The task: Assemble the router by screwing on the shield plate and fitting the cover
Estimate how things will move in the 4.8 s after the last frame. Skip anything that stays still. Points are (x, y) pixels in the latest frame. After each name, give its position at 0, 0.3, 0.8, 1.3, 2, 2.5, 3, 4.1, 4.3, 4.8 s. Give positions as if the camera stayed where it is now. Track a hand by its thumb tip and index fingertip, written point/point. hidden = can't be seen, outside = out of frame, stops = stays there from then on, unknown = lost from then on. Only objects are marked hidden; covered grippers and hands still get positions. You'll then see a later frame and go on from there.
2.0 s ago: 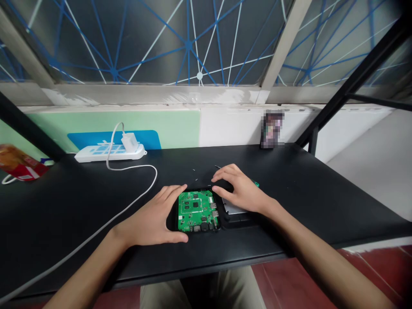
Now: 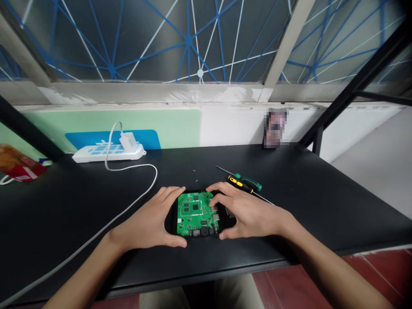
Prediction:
green circuit board: (197, 214) (197, 213) (196, 212) (196, 211) (194, 208) (196, 195) (194, 201) (194, 198) stops
left hand: (187, 244)/(189, 189) (188, 244)/(189, 189) (187, 244)/(189, 190) (186, 244)/(187, 189) (181, 245)/(182, 185) (185, 227)/(177, 175) (184, 224)/(180, 175) (186, 218)/(177, 178) stops
right hand: (223, 240)/(213, 210) (221, 238)/(213, 210) (221, 238)/(214, 210) (220, 240)/(210, 206) (217, 217)/(204, 189) (218, 206)/(211, 172) (216, 209)/(208, 176) (205, 223)/(201, 175) (206, 222)/(202, 175) (206, 221)/(206, 172)

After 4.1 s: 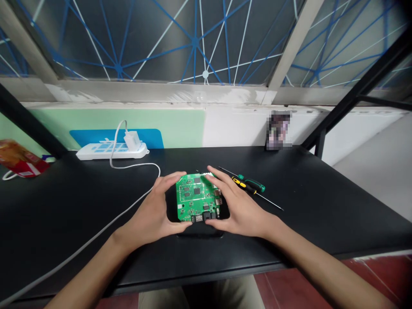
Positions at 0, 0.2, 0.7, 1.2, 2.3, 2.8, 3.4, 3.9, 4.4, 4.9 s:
green circuit board: (198, 197) (199, 197) (200, 197) (198, 194) (209, 193) (211, 198) (205, 186) (206, 182) (204, 188) (203, 189)
left hand: (189, 218)/(183, 177) (189, 218)/(183, 177) (190, 219)/(185, 175) (192, 217)/(188, 170) (211, 226)/(192, 161) (215, 235)/(196, 165) (209, 215)/(187, 155) (200, 199)/(181, 150) (196, 209)/(194, 161) (195, 208)/(198, 163)
right hand: (209, 223)/(206, 175) (209, 221)/(207, 175) (210, 221)/(211, 172) (207, 218)/(208, 173) (207, 241)/(217, 165) (205, 237)/(215, 167) (206, 219)/(220, 161) (210, 207)/(223, 157) (213, 211)/(218, 160) (213, 212)/(217, 161)

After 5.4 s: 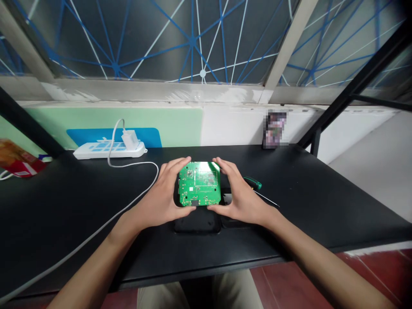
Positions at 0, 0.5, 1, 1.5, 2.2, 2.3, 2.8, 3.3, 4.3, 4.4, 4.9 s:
green circuit board: (200, 184) (200, 185) (200, 188) (200, 188) (200, 188) (200, 188) (200, 188) (199, 188) (191, 179) (191, 179) (203, 196)
left hand: (192, 204)/(193, 159) (193, 204)/(194, 163) (193, 206)/(196, 167) (193, 206)/(196, 167) (194, 207)/(196, 167) (193, 206)/(196, 167) (193, 206)/(197, 166) (197, 208)/(199, 166) (197, 198)/(187, 154) (200, 202)/(186, 152) (209, 227)/(197, 162)
right hand: (210, 207)/(216, 158) (210, 207)/(216, 159) (210, 208)/(216, 159) (210, 210)/(216, 159) (210, 209)/(219, 157) (210, 209)/(219, 157) (210, 209)/(220, 158) (207, 210)/(215, 161) (204, 218)/(224, 157) (204, 221)/(221, 157) (203, 237)/(221, 161)

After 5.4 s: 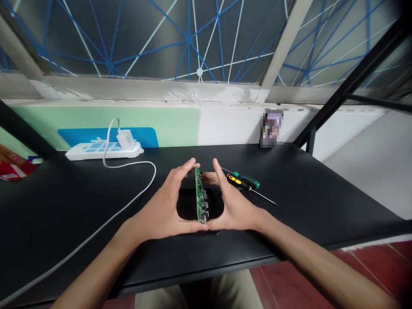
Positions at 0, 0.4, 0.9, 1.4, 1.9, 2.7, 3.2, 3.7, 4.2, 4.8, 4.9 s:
green circuit board: (201, 195) (200, 192) (199, 190) (196, 190) (195, 190) (194, 189) (194, 190) (196, 192) (194, 202) (195, 208) (195, 208)
left hand: (206, 228)/(195, 160) (205, 224)/(187, 153) (198, 217)/(189, 155) (193, 218)/(179, 149) (193, 216)/(179, 149) (191, 214)/(178, 151) (186, 226)/(174, 173) (187, 238)/(177, 177) (187, 236)/(178, 176) (187, 235)/(183, 183) (187, 237)/(185, 184)
right hand: (202, 233)/(216, 158) (205, 225)/(218, 157) (207, 219)/(218, 156) (218, 198)/(215, 156) (213, 211)/(210, 161) (212, 210)/(211, 159) (213, 205)/(210, 164) (215, 206)/(209, 170) (216, 213)/(206, 174) (217, 220)/(205, 178) (217, 222)/(204, 179)

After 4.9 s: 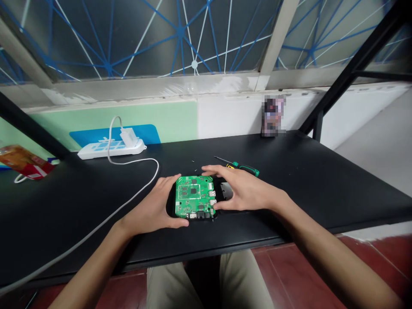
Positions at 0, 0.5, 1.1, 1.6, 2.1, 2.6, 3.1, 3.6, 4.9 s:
green circuit board: (194, 197) (195, 197) (194, 197) (193, 200) (194, 201) (194, 200) (193, 210) stops
black router cover with metal shield plate: (227, 191) (227, 191) (227, 191) (227, 191) (227, 191) (227, 191) (227, 191) (227, 191) (204, 171)
left hand: (188, 222)/(185, 175) (188, 223)/(184, 177) (188, 222)/(183, 179) (187, 224)/(185, 183) (187, 223)/(185, 185) stops
right hand: (215, 208)/(202, 169) (215, 209)/(201, 170) (215, 207)/(201, 170) (211, 208)/(201, 174) (208, 206)/(200, 180) (209, 204)/(199, 181) (213, 183)/(205, 168) (225, 177)/(220, 164) (218, 197)/(211, 142)

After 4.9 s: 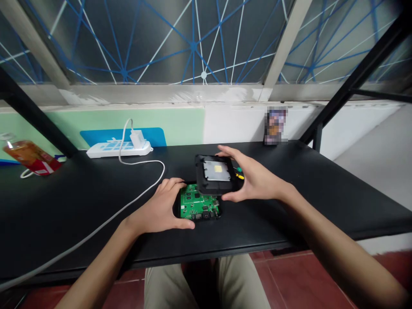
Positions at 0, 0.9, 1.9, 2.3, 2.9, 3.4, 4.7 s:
black router cover with metal shield plate: (216, 173) (201, 184) stops
left hand: (196, 226)/(192, 188) (201, 211)/(196, 162) (192, 205)/(189, 163) (193, 206)/(189, 163) (193, 206)/(190, 168) (193, 206)/(191, 169) (192, 206)/(189, 172)
right hand: (225, 199)/(220, 147) (209, 209)/(205, 159) (210, 210)/(207, 156) (211, 207)/(209, 153) (211, 209)/(208, 157) (211, 209)/(209, 155) (211, 208)/(209, 153)

